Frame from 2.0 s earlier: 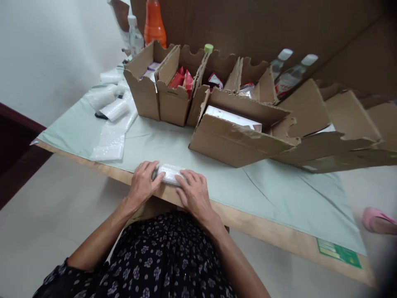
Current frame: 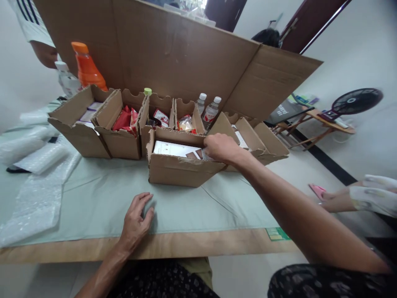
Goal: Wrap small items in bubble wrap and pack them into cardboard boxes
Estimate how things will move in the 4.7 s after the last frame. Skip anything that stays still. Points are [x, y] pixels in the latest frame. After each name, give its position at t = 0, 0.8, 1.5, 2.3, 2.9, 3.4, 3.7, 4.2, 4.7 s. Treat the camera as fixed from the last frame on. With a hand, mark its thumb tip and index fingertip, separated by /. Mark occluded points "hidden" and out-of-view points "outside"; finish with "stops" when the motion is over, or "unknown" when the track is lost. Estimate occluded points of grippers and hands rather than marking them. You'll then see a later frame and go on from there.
bubble wrap sheet: [207, 154] [209, 154] [242, 192] [252, 208] [256, 194] [245, 194] [241, 197] [228, 195] [222, 189]
cardboard box with white carton: [183, 159] [185, 162] [210, 190] [230, 197] [237, 188] [229, 182] [230, 181] [230, 174] [228, 169]
left hand: [151, 206]/[153, 197] [165, 180]/[151, 155] [169, 215]/[157, 181] [196, 194]/[190, 172] [201, 207]/[190, 185] [204, 187]/[187, 169] [211, 188]/[197, 171] [208, 180]/[201, 164] [205, 181]/[202, 165]
right hand: [207, 151]/[206, 150] [210, 176]/[214, 156] [232, 216]/[240, 191] [241, 231]/[256, 216] [273, 213]/[260, 188] [255, 204]/[242, 188] [247, 208]/[241, 195] [230, 202]/[233, 198] [227, 198]/[229, 199]

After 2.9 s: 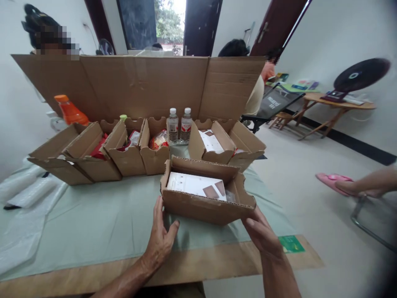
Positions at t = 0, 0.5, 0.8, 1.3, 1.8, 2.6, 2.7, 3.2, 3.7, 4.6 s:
bubble wrap sheet: [230, 196] [221, 197] [218, 201] [205, 202] [197, 196] hidden hidden hidden hidden hidden
cardboard box with white carton: [205, 192] [199, 188] [201, 186] [199, 179] [196, 173] [184, 152] [184, 152] [185, 147] [172, 142] [172, 142]
cardboard box with rice cracker bag: [156, 145] [156, 145] [156, 145] [156, 145] [156, 145] [156, 145] [156, 145] [156, 145] [154, 141] [190, 220]
left hand: [173, 219]/[161, 197] [175, 197]/[159, 181] [182, 196]/[171, 181] [177, 188]/[174, 174] [174, 190]/[173, 174] [174, 187]/[169, 173] [175, 182]/[170, 170] [175, 172]/[174, 164] [142, 225]/[148, 215] [140, 229]/[135, 199]
right hand: [246, 214]/[236, 189] [227, 207]/[220, 191] [221, 213]/[221, 200] [206, 209]/[212, 205] [201, 205]/[207, 206] [221, 178]/[221, 173] [227, 173]/[230, 167] [228, 161]/[236, 150] [157, 159]/[157, 141] [228, 267]/[232, 242]

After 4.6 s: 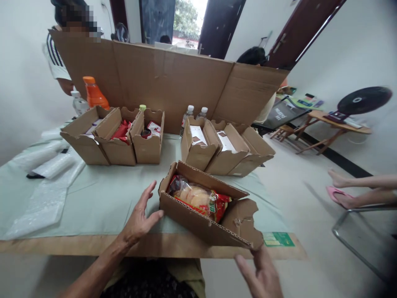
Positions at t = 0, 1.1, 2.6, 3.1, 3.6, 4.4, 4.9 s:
cardboard box with rice cracker bag: [208, 207] [184, 169] [182, 165] stops
bubble wrap sheet: [40, 210] [40, 210] [114, 230] [148, 260] [167, 218] stops
left hand: [162, 210]/[156, 184] [161, 187]/[154, 169] [95, 265]/[100, 267] [106, 284]/[103, 290] [132, 217]/[128, 204] [150, 192]/[148, 182] [141, 214]/[148, 207]
right hand: [236, 249]/[239, 230] [202, 188]/[203, 184] [150, 236]/[143, 226] [169, 247]/[171, 238] [202, 204]/[202, 197] [214, 195]/[213, 189] [188, 216]/[183, 211]

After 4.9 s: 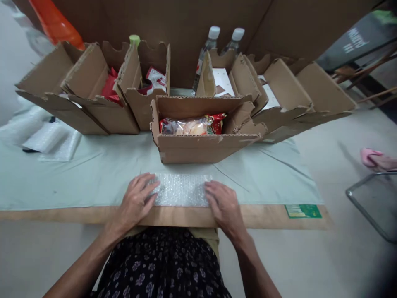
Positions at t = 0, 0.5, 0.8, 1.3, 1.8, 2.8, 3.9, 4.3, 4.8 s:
bubble wrap sheet: [181, 190] [180, 201] [192, 211] [186, 199] [182, 193] [180, 190] [229, 132] [218, 142] [228, 137]
left hand: [153, 190]/[160, 183] [148, 193]/[151, 192] [174, 182]/[181, 167] [176, 218]/[183, 206] [172, 211]/[175, 191] [168, 204]/[159, 181] [166, 156]/[175, 154] [166, 152]/[175, 149] [164, 158]/[138, 123]
right hand: [206, 193]/[200, 187] [205, 203]/[203, 202] [207, 231]/[212, 211] [211, 226]/[206, 209] [194, 218]/[184, 209] [190, 201]/[184, 195] [243, 124]/[247, 129] [226, 137]/[215, 139] [293, 133]/[282, 134]

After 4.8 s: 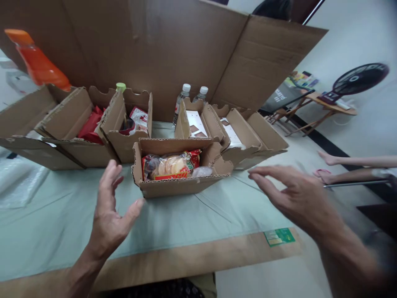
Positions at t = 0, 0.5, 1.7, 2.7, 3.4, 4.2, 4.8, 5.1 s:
cardboard box with rice cracker bag: [179, 168] [194, 211] [169, 213] [171, 163] [166, 135] [158, 127] stops
bubble wrap sheet: [202, 172] [217, 217] [191, 231] [164, 182] [161, 146] hidden hidden hidden
cardboard box with dark red and white packets: [130, 125] [130, 125] [130, 125] [130, 125] [130, 125] [126, 125] [122, 132] [109, 192]
left hand: [142, 197]/[115, 165] [153, 245]/[143, 213] [136, 223]/[119, 196] [151, 192]/[149, 170] [146, 184]/[143, 170] [146, 185]/[143, 171] [76, 256]/[84, 240] [59, 258]/[63, 238]
right hand: [248, 173]/[242, 172] [217, 233]/[216, 226] [202, 224]/[194, 207] [181, 194]/[185, 191] [158, 177]/[155, 169] [130, 144]/[130, 127] [130, 143]/[128, 142] [136, 210]/[133, 212]

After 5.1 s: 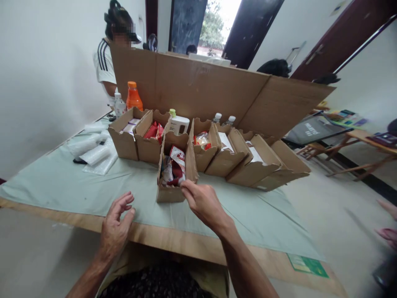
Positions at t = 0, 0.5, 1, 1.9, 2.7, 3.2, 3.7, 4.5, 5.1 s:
cardboard box with dark red and white packets: [176, 168] [198, 190] [212, 173] [216, 170] stops
curled bubble wrap sheet: [95, 155] [95, 155] [95, 155] [96, 156] [183, 221] [202, 216] [193, 228] [198, 213] [200, 218]
left hand: [133, 206]/[132, 197] [162, 195]/[153, 174] [185, 193]/[177, 173] [98, 162]/[94, 154] [174, 221]/[175, 217] [167, 213]/[165, 200] [172, 218]/[181, 216] [168, 201]/[169, 184] [179, 227]/[185, 210]
right hand: [184, 188]/[180, 190] [216, 236]/[226, 207] [226, 192]/[227, 185] [221, 208]/[226, 200] [191, 226]/[185, 208] [215, 215]/[214, 218] [219, 225]/[215, 222] [232, 215]/[236, 205] [243, 225]/[243, 218]

